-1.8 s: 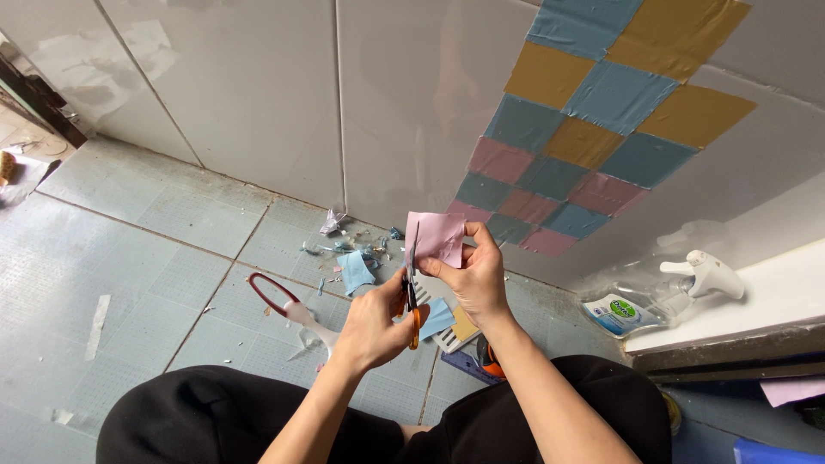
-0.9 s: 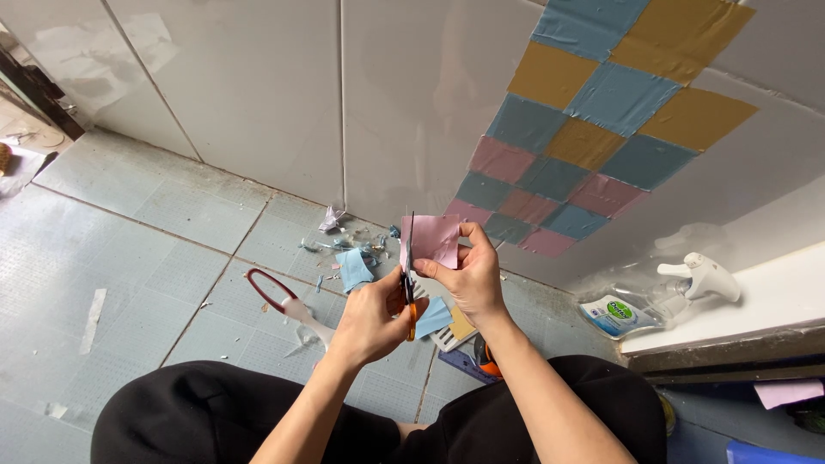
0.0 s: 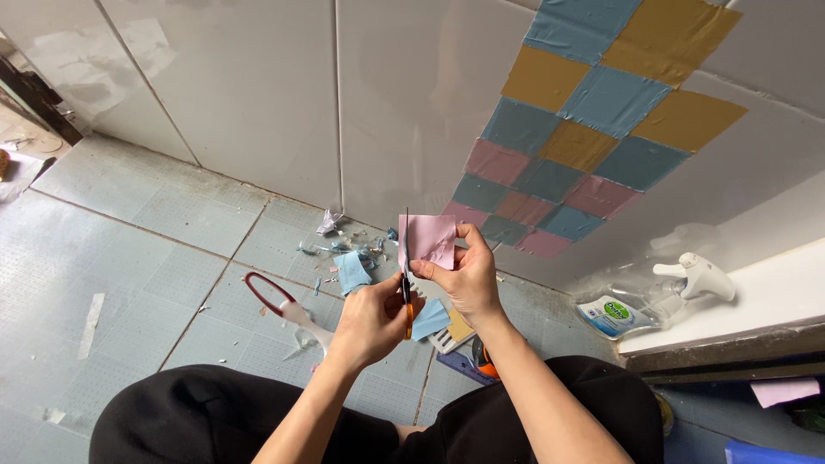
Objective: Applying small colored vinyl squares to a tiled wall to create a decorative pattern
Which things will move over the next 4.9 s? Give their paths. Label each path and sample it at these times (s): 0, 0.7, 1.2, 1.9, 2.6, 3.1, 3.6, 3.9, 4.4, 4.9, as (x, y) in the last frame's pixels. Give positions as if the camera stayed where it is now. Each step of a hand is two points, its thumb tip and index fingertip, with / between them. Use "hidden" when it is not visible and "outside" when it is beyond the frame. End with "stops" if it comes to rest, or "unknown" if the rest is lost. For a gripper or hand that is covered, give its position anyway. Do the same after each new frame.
orange-handled scissors: (406, 280) (402, 277) (376, 260) (398, 278) (375, 264) (397, 278) (387, 266) (406, 272) (399, 278) (398, 276)
left hand: (412, 309)/(411, 279) (416, 303)/(402, 274) (385, 288)/(380, 259) (408, 306)/(399, 279) (396, 286)/(386, 260) (410, 303)/(401, 272) (403, 294)/(391, 266) (418, 294)/(399, 262) (421, 303)/(410, 274) (411, 302)/(408, 276)

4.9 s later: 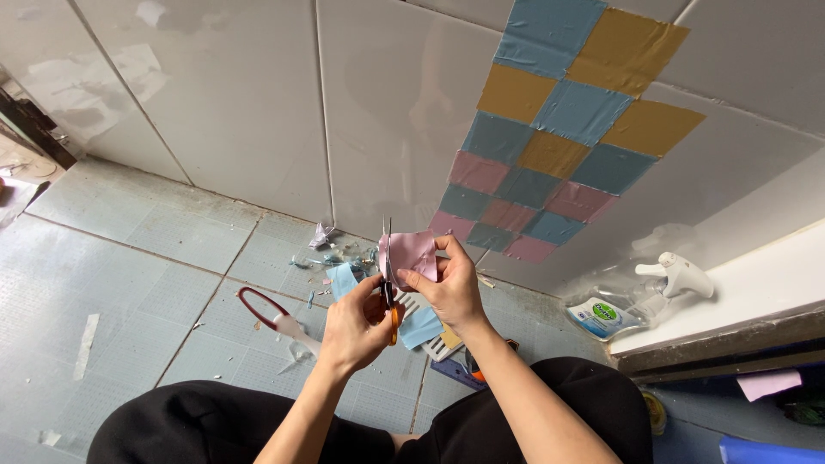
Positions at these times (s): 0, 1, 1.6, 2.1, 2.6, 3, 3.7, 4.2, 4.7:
orange-handled scissors: (388, 286) (362, 278) (325, 267) (347, 277) (386, 300) (387, 302) (382, 305) (385, 304) (382, 298)
pink vinyl square: (412, 256) (419, 253) (379, 273) (437, 255) stops
left hand: (401, 312)/(397, 286) (384, 296)/(375, 272) (369, 279)/(348, 261) (380, 293)/(374, 267) (390, 325)/(399, 291) (390, 331)/(393, 288) (379, 335)/(393, 282) (375, 332)/(391, 292) (385, 329)/(389, 272)
right hand: (403, 271)/(425, 251) (413, 262)/(430, 249) (428, 261)/(422, 259) (426, 255)/(437, 251) (433, 259)/(440, 256) (428, 261)/(440, 261) (428, 269)/(435, 264) (431, 266)/(440, 264) (437, 265)/(445, 262)

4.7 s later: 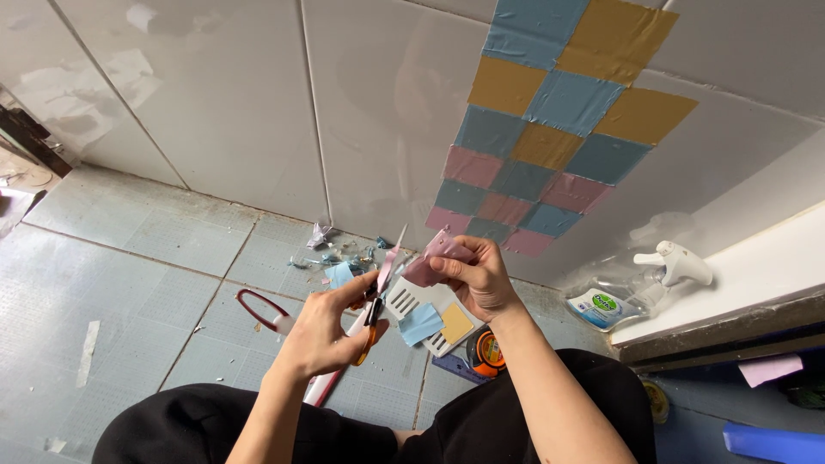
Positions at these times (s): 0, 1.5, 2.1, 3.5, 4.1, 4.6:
orange-handled scissors: (378, 298) (386, 301) (349, 273) (359, 346) stops
pink vinyl square: (436, 258) (422, 269) (423, 267) (454, 250) (444, 257) (430, 264)
left hand: (382, 328)/(385, 271) (379, 332)/(391, 273) (362, 296)/(352, 256) (448, 263)/(440, 280) (395, 264)/(401, 248) (378, 267)/(375, 250)
right hand: (433, 262)/(440, 260) (412, 274)/(417, 266) (416, 270)/(423, 265) (476, 243)/(476, 214) (456, 248)/(460, 238) (438, 265)/(443, 245)

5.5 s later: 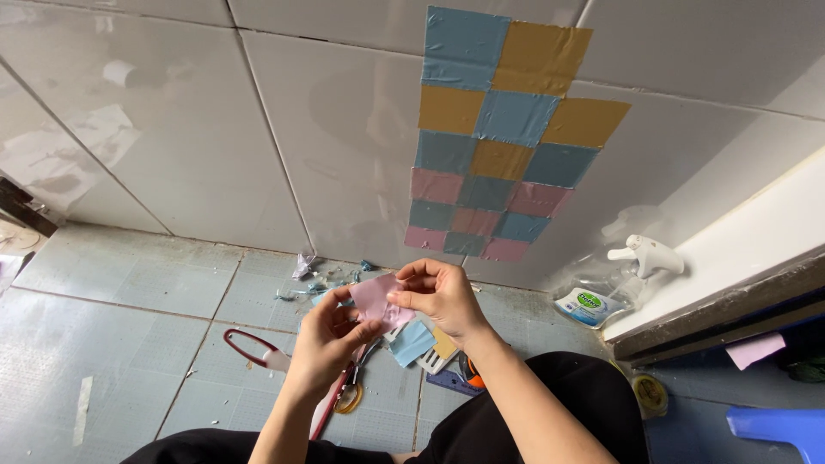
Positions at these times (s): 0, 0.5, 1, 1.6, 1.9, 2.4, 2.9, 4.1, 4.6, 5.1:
pink vinyl square: (382, 302) (382, 300) (386, 305) (389, 230) (394, 209) (392, 200) (391, 195) (395, 202) stops
left hand: (382, 323)/(369, 292) (372, 320)/(359, 288) (375, 320)/(369, 303) (380, 232)/(374, 233) (385, 216)/(380, 218) (388, 211)/(383, 214) (389, 209)/(384, 212) (327, 374)/(312, 357) (337, 384)/(328, 364) (344, 389)/(329, 364)
right hand: (390, 300)/(398, 281) (403, 285)/(403, 262) (396, 297)/(401, 271) (427, 233)/(435, 226) (420, 213)/(430, 220) (419, 209)/(428, 217) (414, 207)/(415, 210) (409, 208)/(436, 232) (395, 217)/(426, 242) (395, 217)/(424, 246)

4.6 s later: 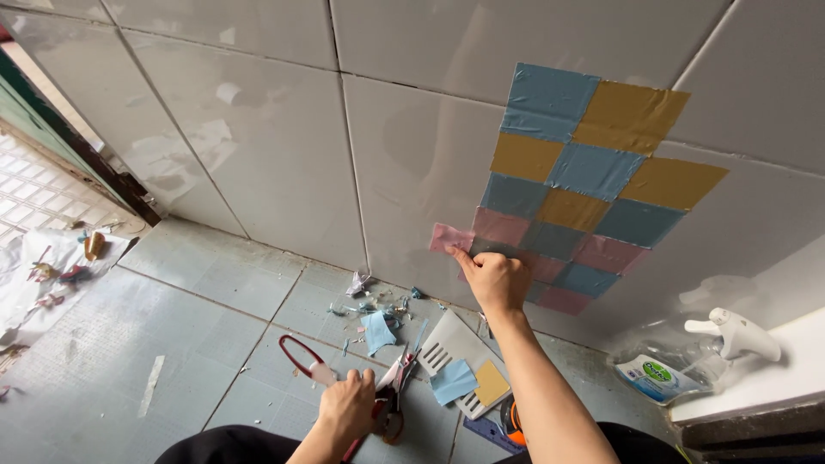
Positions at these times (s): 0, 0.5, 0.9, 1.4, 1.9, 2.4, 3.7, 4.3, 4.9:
white slotted plastic scraper: (463, 363) (463, 363) (463, 363) (463, 363) (460, 358) (438, 342) (412, 251) (428, 246) (403, 233)
left hand: (370, 406)/(364, 385) (376, 414)/(365, 384) (364, 390)/(364, 385) (397, 402)/(393, 382) (490, 399)/(498, 382) (432, 357)/(452, 332) (413, 255)/(406, 266) (428, 243)/(417, 249) (402, 233)/(397, 231)
right hand: (451, 251)/(479, 280) (452, 251)/(476, 284) (451, 256)/(477, 283) (458, 256)/(485, 286) (458, 256)/(489, 287) (460, 252)/(495, 282) (473, 251)/(486, 272) (475, 261)/(477, 262) (479, 264)/(477, 262)

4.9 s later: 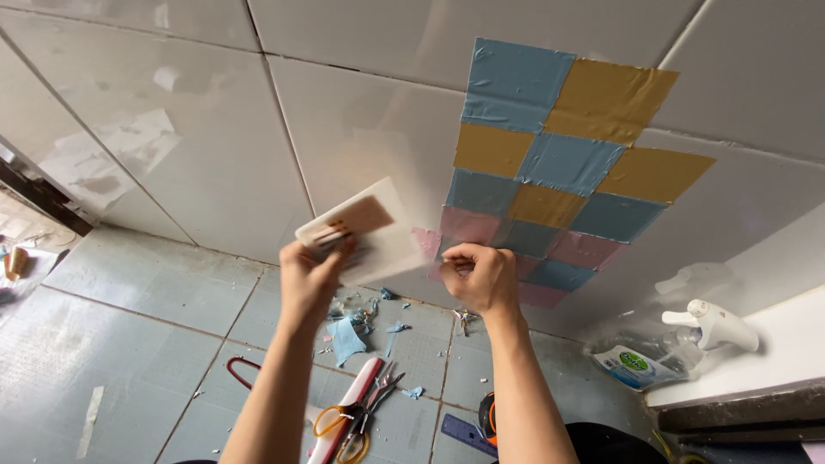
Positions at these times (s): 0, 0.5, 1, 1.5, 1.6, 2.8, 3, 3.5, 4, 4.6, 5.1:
white slotted plastic scraper: (363, 233) (368, 267) (364, 279) (339, 245) (337, 242) (410, 242) (383, 235) (404, 246) (382, 246) (378, 224) (372, 286)
left hand: (361, 236)/(355, 234) (347, 270)/(344, 269) (344, 278)/(341, 276) (324, 249)/(319, 249) (332, 250)/(329, 252) (375, 248)/(392, 247) (362, 249)/(378, 239) (373, 248)/(386, 249) (390, 241)/(394, 252) (381, 221)/(388, 232) (396, 298)/(415, 282)
right hand: (449, 263)/(447, 260) (455, 245)/(469, 272) (452, 242)/(469, 274) (441, 239)/(459, 266) (438, 239)/(457, 265) (466, 238)/(450, 264) (467, 238)/(451, 265) (467, 239)/(450, 265) (471, 239)/(451, 264) (469, 239)/(451, 265) (447, 252)/(426, 274)

